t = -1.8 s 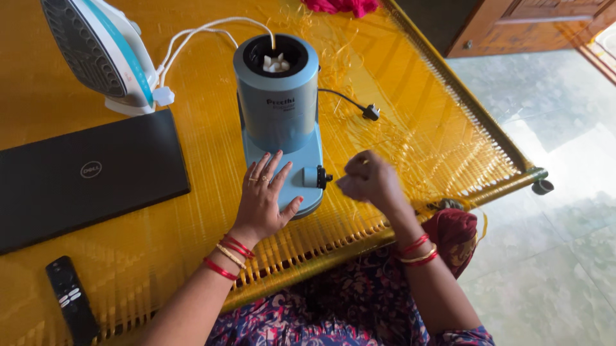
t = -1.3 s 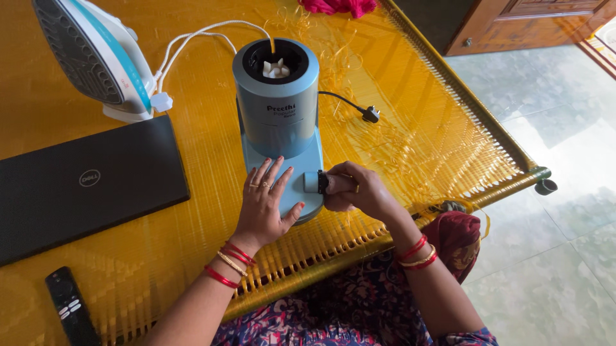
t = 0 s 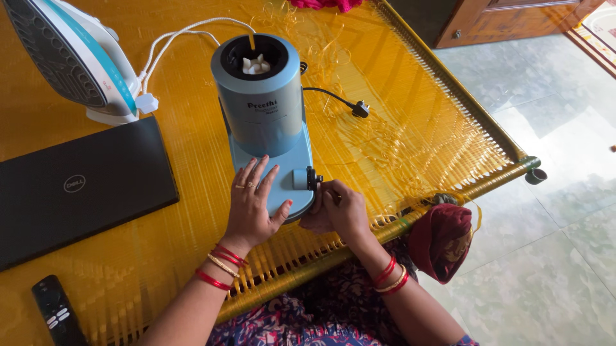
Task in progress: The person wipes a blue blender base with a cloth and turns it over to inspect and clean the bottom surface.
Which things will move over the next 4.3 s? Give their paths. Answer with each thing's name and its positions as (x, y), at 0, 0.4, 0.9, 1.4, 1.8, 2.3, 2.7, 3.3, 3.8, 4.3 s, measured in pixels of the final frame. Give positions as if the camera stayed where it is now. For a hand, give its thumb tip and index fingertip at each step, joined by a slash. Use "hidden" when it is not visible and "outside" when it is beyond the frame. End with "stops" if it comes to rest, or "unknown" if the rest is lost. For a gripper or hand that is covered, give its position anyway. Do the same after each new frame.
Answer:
small mauve wiping cloth: (316, 216) (324, 213) (321, 213) (329, 178) (327, 189) (336, 190) (321, 187) (325, 188) (327, 188) (344, 144)
left hand: (290, 201)/(275, 167) (289, 201)/(274, 168) (289, 202)/(274, 169) (289, 202)/(274, 170) (288, 201)/(275, 168) (289, 201)/(274, 168) (289, 201)/(274, 167) (288, 201)/(273, 168) (287, 202)/(271, 169) (259, 192)/(237, 157)
right hand: (325, 194)/(324, 187) (329, 189)/(335, 181) (323, 201)/(321, 193) (327, 172)/(323, 168) (324, 177)/(318, 174) (338, 178)/(334, 176) (324, 196)/(322, 171) (319, 191)/(325, 173) (320, 190)/(317, 174) (337, 139)/(340, 133)

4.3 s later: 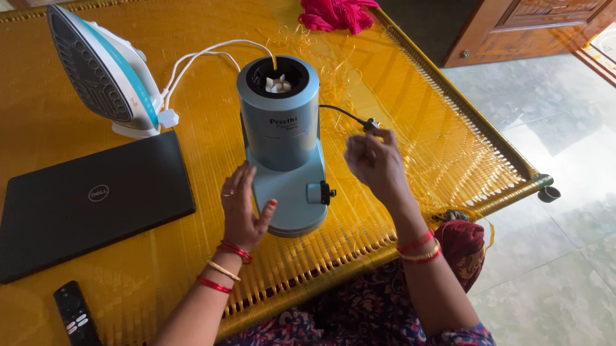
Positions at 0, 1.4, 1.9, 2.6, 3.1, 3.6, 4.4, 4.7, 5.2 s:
small mauve wiping cloth: (357, 157) (298, 152) (271, 183) (348, 183) (247, 182) (345, 154) (337, 196) (351, 181) (343, 193)
left hand: (274, 201)/(254, 167) (245, 181)/(229, 162) (221, 175)/(209, 156) (229, 178)/(217, 159) (230, 178)/(218, 163) (233, 178)/(220, 161) (275, 207)/(245, 166) stops
right hand: (351, 151)/(353, 146) (304, 161)/(298, 153) (252, 209)/(243, 200) (353, 185)/(344, 184) (264, 189)/(245, 181) (349, 152)/(341, 156) (339, 187)/(333, 178) (352, 183)/(355, 181) (339, 194)/(336, 190)

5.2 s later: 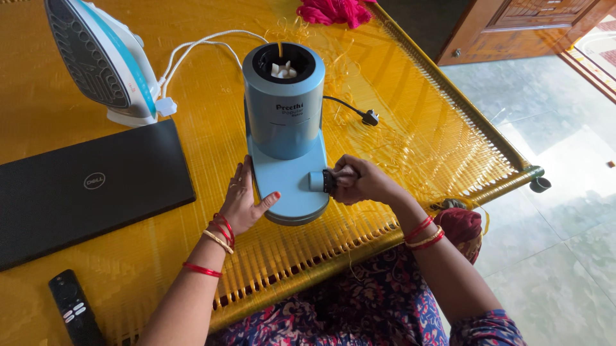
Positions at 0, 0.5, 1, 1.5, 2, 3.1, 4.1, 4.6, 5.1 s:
small mauve wiping cloth: (345, 183) (342, 192) (346, 197) (337, 202) (339, 171) (289, 185) (250, 183) (348, 212) (392, 181)
left hand: (278, 195)/(248, 156) (281, 196)/(249, 156) (280, 195)/(248, 156) (279, 195)/(249, 157) (275, 201)/(248, 158) (241, 176)/(243, 159) (209, 161)/(214, 147) (268, 182)/(237, 153) (322, 220)/(325, 194)
right hand: (340, 183)/(338, 179) (352, 195)/(344, 185) (353, 200)/(344, 191) (347, 198)/(336, 189) (346, 173)/(338, 167) (292, 196)/(288, 175) (254, 187)/(248, 186) (354, 213)/(337, 206) (408, 185)/(397, 171)

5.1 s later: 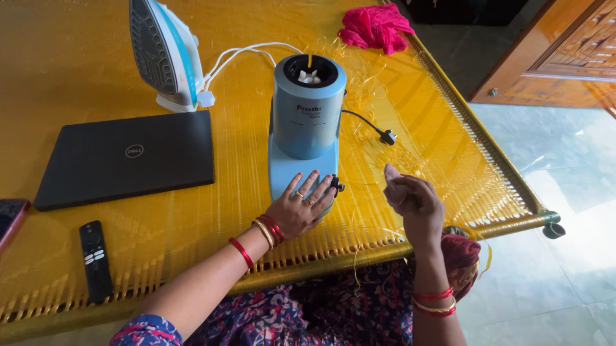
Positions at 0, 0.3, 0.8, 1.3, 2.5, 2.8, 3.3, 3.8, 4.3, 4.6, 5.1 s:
blue blender base: (306, 135) (310, 126) (325, 123) (332, 130) (364, 124) (362, 130) (359, 117) (356, 118) (361, 111) stops
small mauve wiping cloth: (396, 189) (398, 189) (415, 192) (420, 195) (429, 191) (418, 178) (355, 131) (347, 181) (343, 122) (359, 140) (403, 158)
left hand: (325, 216)/(331, 191) (339, 194)/(344, 178) (385, 171)/(383, 150) (391, 190)/(391, 153) (400, 90)/(385, 63) (403, 100)/(389, 68) (382, 76)/(365, 62) (386, 72)/(373, 60) (388, 61)/(371, 53) stops
right hand: (410, 196)/(401, 181) (412, 200)/(403, 181) (426, 207)/(420, 183) (432, 204)/(428, 182) (437, 187)/(443, 178) (422, 180)/(427, 163) (362, 142)/(356, 128) (343, 171)/(351, 177) (347, 138)/(347, 115) (348, 150)/(347, 129) (410, 169)/(403, 146)

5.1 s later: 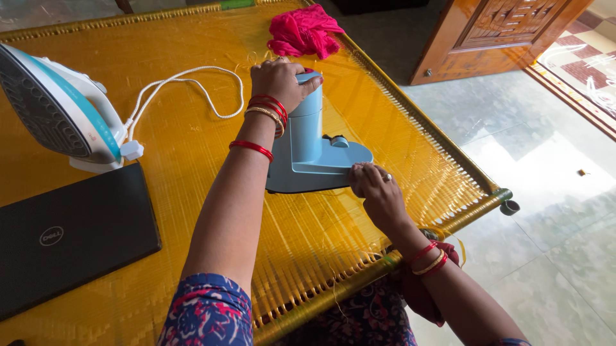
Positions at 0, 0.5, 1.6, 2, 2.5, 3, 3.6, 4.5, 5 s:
small mauve wiping cloth: (359, 180) (383, 155) (289, 181) (260, 189) (347, 191) (303, 175) (386, 176) (375, 162) (332, 168)
left hand: (321, 81)/(301, 74) (308, 86)/(297, 76) (313, 85)/(301, 75) (311, 87)/(301, 76) (312, 83)/(300, 73) (310, 84)/(300, 74) (311, 83)/(300, 74) (302, 73)/(288, 67) (303, 71)/(289, 67)
right hand: (369, 189)/(357, 168) (376, 155)/(378, 147) (268, 163)/(268, 150) (267, 201)/(264, 190) (360, 197)/(342, 180) (313, 185)/(294, 167) (391, 184)/(381, 172) (381, 156)/(392, 146) (318, 177)/(334, 152)

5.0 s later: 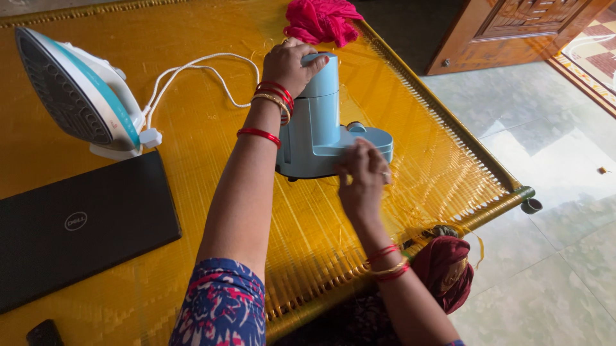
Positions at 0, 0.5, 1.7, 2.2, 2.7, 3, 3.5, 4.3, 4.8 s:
small mauve wiping cloth: (354, 159) (321, 166) (341, 111) (340, 148) (305, 127) (320, 158) (328, 173) (320, 164) (379, 152)
right hand: (339, 167)/(357, 142) (316, 177)/(303, 167) (342, 116)/(338, 97) (341, 166)/(323, 152) (318, 148)/(303, 122) (306, 183)/(292, 163) (317, 202)/(308, 192) (314, 187)/(300, 176) (387, 164)/(377, 148)

